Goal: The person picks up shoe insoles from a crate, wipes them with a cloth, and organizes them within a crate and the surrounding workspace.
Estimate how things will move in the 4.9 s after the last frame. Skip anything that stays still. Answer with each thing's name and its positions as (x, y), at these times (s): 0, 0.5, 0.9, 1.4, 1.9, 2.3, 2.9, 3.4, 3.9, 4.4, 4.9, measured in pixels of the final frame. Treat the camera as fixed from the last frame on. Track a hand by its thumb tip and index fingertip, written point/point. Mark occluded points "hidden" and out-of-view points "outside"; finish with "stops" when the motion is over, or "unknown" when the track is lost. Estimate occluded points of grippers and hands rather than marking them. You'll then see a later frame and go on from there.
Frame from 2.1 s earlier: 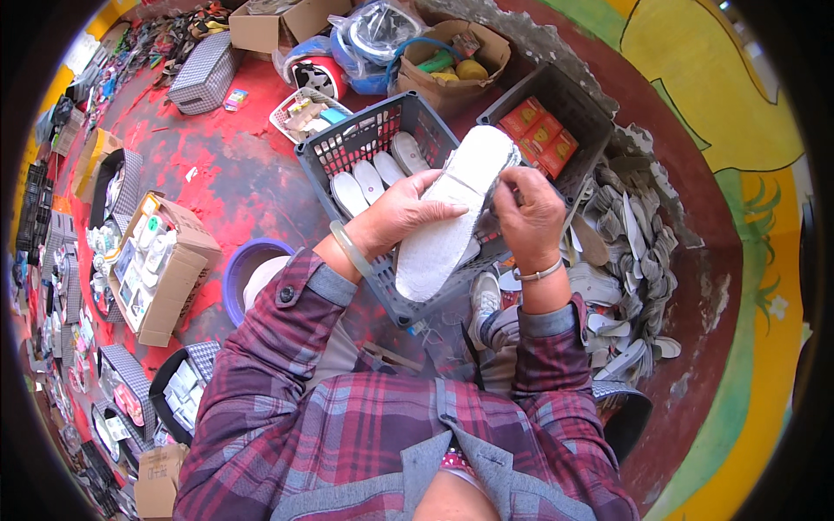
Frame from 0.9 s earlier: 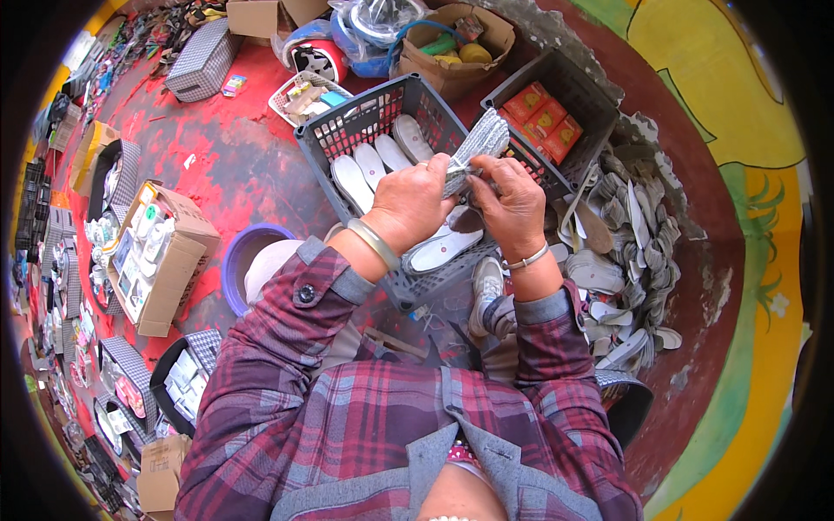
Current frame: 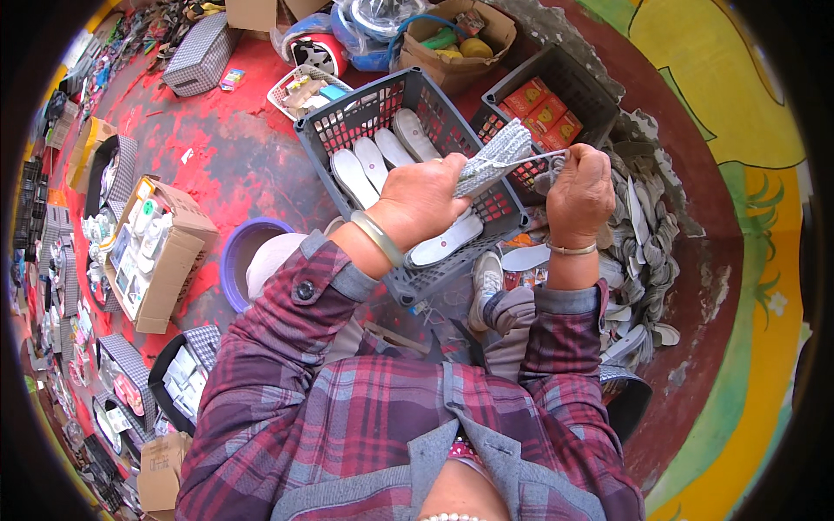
stack of white insoles: (482, 167) (456, 176) (478, 213) (359, 110) (305, 126) (304, 128) (377, 113) (494, 152) (475, 206) (487, 139) (464, 138)
grey cloth: (547, 176) (489, 218) (516, 227) hidden hidden hidden hidden (520, 245) (525, 262) (520, 237) (504, 244)
thin elastic band: (524, 159) (504, 145) hidden hidden hidden hidden hidden hidden hidden hidden hidden
left hand: (467, 196)/(459, 166) (465, 175)/(454, 154) (492, 205)/(493, 188) (345, 82)/(355, 71) (281, 92)/(295, 83) (279, 95)/(293, 86) (332, 92)/(364, 78) (482, 158)/(486, 111) (463, 218)/(493, 180) (383, 78)/(438, 74) (377, 78)/(403, 74)
right hand: (569, 152)/(574, 150) (507, 169)/(508, 156) (516, 179)/(516, 170) (513, 196)/(512, 194) (430, 209)/(427, 207) (428, 218)/(428, 218) (489, 301)/(490, 299) (570, 195)/(538, 148) (514, 214)/(514, 191) (561, 179)/(537, 166) (543, 175)/(509, 166)

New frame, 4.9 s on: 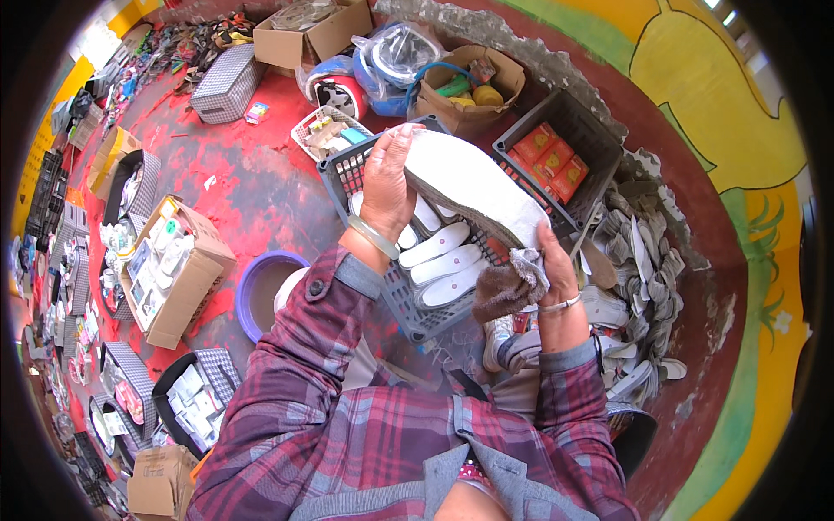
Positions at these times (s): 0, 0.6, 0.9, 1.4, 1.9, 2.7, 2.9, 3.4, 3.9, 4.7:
stack of white insoles: (474, 186) (469, 188) (467, 177) (444, 175) (437, 180) (508, 260) (504, 255) (450, 189) (485, 231) (456, 191)
grey cloth: (509, 284) (512, 285) (504, 277) (464, 269) (554, 213) (587, 189) (599, 186) (446, 271) (490, 250) (467, 230)
left hand: (398, 130)/(421, 127) (406, 132)/(416, 125) (401, 122)/(415, 116) (401, 144)/(430, 141) (412, 141)/(451, 150) (510, 220)/(526, 233) (502, 217)/(517, 230) (430, 156)/(460, 159) (478, 197)/(500, 203) (443, 167)/(466, 174)
right hand: (545, 219)/(515, 212) (540, 223)/(513, 212) (530, 219)/(510, 202) (476, 219)/(480, 200) (591, 205)/(570, 191) (592, 197)/(598, 185) (594, 194)/(597, 182) (467, 273)/(458, 255) (511, 246)/(510, 229) (476, 249)/(462, 222)

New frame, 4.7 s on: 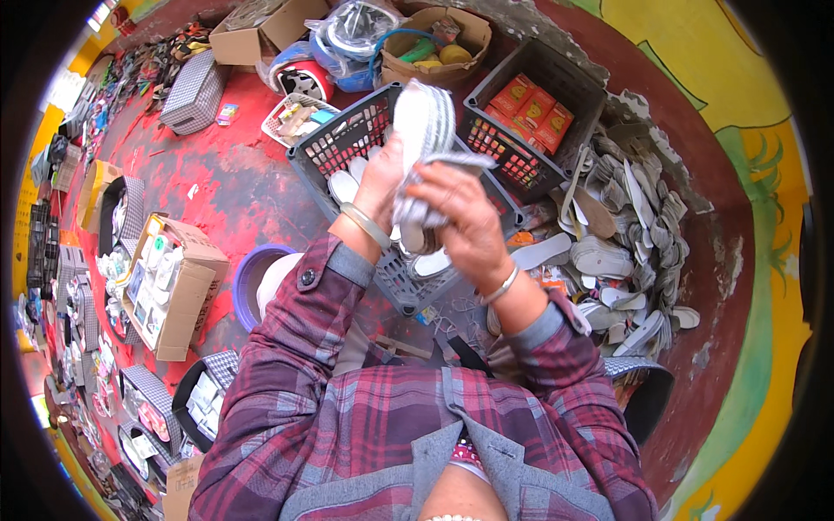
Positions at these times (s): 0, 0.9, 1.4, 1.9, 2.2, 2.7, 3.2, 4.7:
stack of white insoles: (420, 154) (418, 145) (453, 162) (448, 174) (391, 144) (382, 147) (413, 123) (470, 215)
grey cloth: (430, 193) (407, 196) (435, 198) (469, 171) (416, 254) (458, 257) (459, 253) (530, 146)
left hand: (400, 131)/(428, 134) (392, 123)/(427, 125) (429, 141)/(461, 143) (431, 142)/(455, 145) (358, 107)/(393, 104) (379, 121)/(408, 99) (356, 101)/(419, 90) (474, 182)/(486, 177)
right hand: (445, 211)/(421, 185) (430, 212)/(406, 191) (463, 206)/(447, 193) (484, 197)/(467, 178) (448, 252)/(430, 255) (441, 191)/(409, 210) (443, 199)/(424, 186) (543, 147)/(543, 130)

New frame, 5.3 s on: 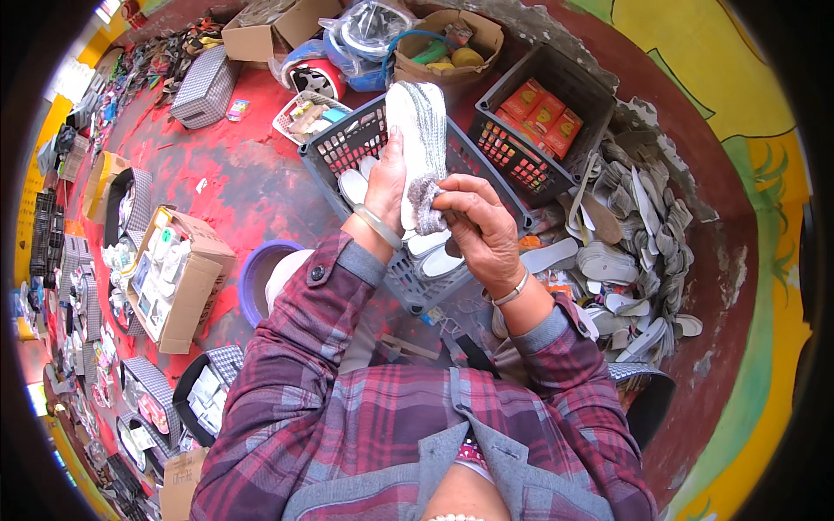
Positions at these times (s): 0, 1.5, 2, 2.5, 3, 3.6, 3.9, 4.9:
stack of white insoles: (417, 159) (471, 200) (505, 190) (477, 207) (473, 197) (432, 158) (384, 140) (453, 167)
grey cloth: (425, 203) (508, 187) (583, 177) (502, 215) (577, 157) (442, 187) (406, 264) (500, 274)
left hand: (395, 129)/(428, 129) (464, 166)/(492, 168) (487, 213)/(485, 160) (481, 222)/(483, 181) (469, 185)/(470, 160) (411, 125)/(445, 127) (353, 121)/(384, 118) (410, 134)/(483, 143)
right hand: (449, 214)/(438, 205) (542, 183)/(535, 172) (595, 172)/(596, 147) (532, 205)/(517, 197) (580, 168)/(586, 142) (459, 205)/(450, 180) (442, 258)/(421, 252) (488, 194)/(454, 194)

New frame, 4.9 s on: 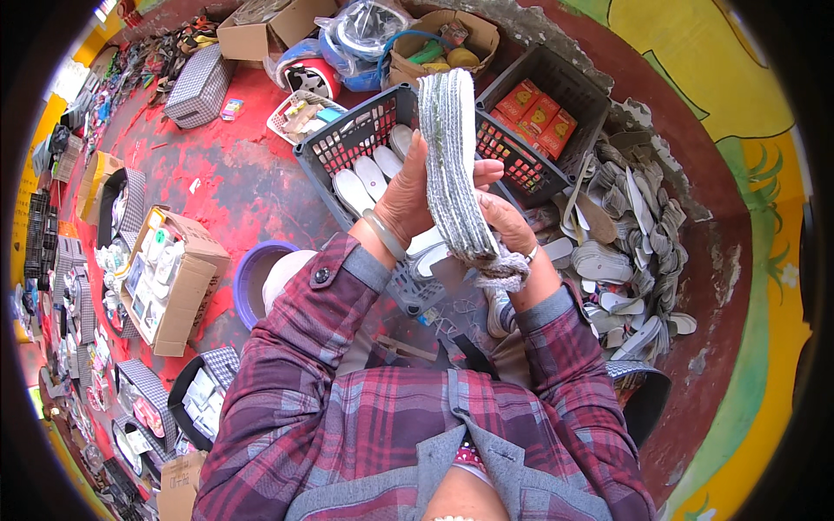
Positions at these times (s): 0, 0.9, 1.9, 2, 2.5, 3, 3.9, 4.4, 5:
stack of white insoles: (451, 167) (416, 143) (497, 195) (496, 199) (405, 122) (428, 153) (419, 161) (387, 177) (395, 174)
grey cloth: (498, 274) (463, 258) (558, 166) (551, 177) (555, 183) (477, 230) (511, 220) (460, 314) (479, 269)
left hand: (409, 134)/(481, 143) (385, 121)/(421, 121) (490, 216)/(493, 179) (489, 223)/(492, 187) (409, 118)/(406, 104) (426, 141)/(425, 129) (407, 161)/(410, 154) (378, 176)/(377, 174) (391, 175)/(385, 168)
right hand: (486, 195)/(452, 194) (450, 208)/(470, 174) (555, 182)/(565, 161) (558, 185)/(563, 166) (566, 187)/(554, 165) (467, 193)/(460, 176) (445, 228)/(461, 208) (464, 304)/(466, 280) (490, 284)/(492, 260)

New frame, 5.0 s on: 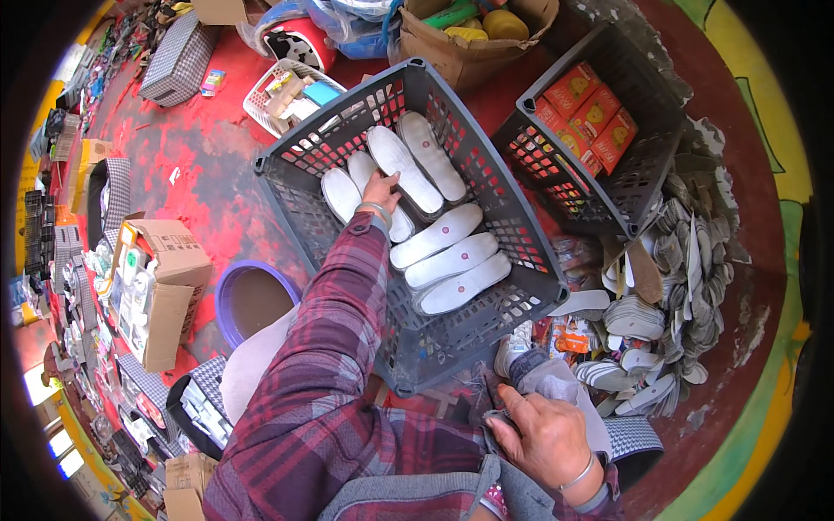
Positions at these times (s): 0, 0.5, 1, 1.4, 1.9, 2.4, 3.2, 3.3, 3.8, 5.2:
grey cloth: (487, 401) (485, 405) (478, 441) (548, 357) (520, 292) (498, 314) (483, 334) (482, 327) (447, 390) (454, 424)
left hand: (398, 173)/(393, 161) (405, 174)/(368, 152) (405, 172)/(371, 153) (287, 227)/(289, 209) (288, 455)/(290, 453) (295, 457)/(295, 452) (293, 464)/(291, 457) (291, 472)/(288, 466) outside/(215, 517) (280, 434)/(282, 417)
right hand: (497, 425)/(508, 393) (493, 427)/(505, 394) (492, 423)/(501, 396) (588, 327)/(566, 322) (563, 265)/(552, 261) (515, 285)/(496, 284) (498, 308)/(481, 309) (497, 302)/(478, 304) (458, 376)/(427, 374) (436, 410)/(427, 404)

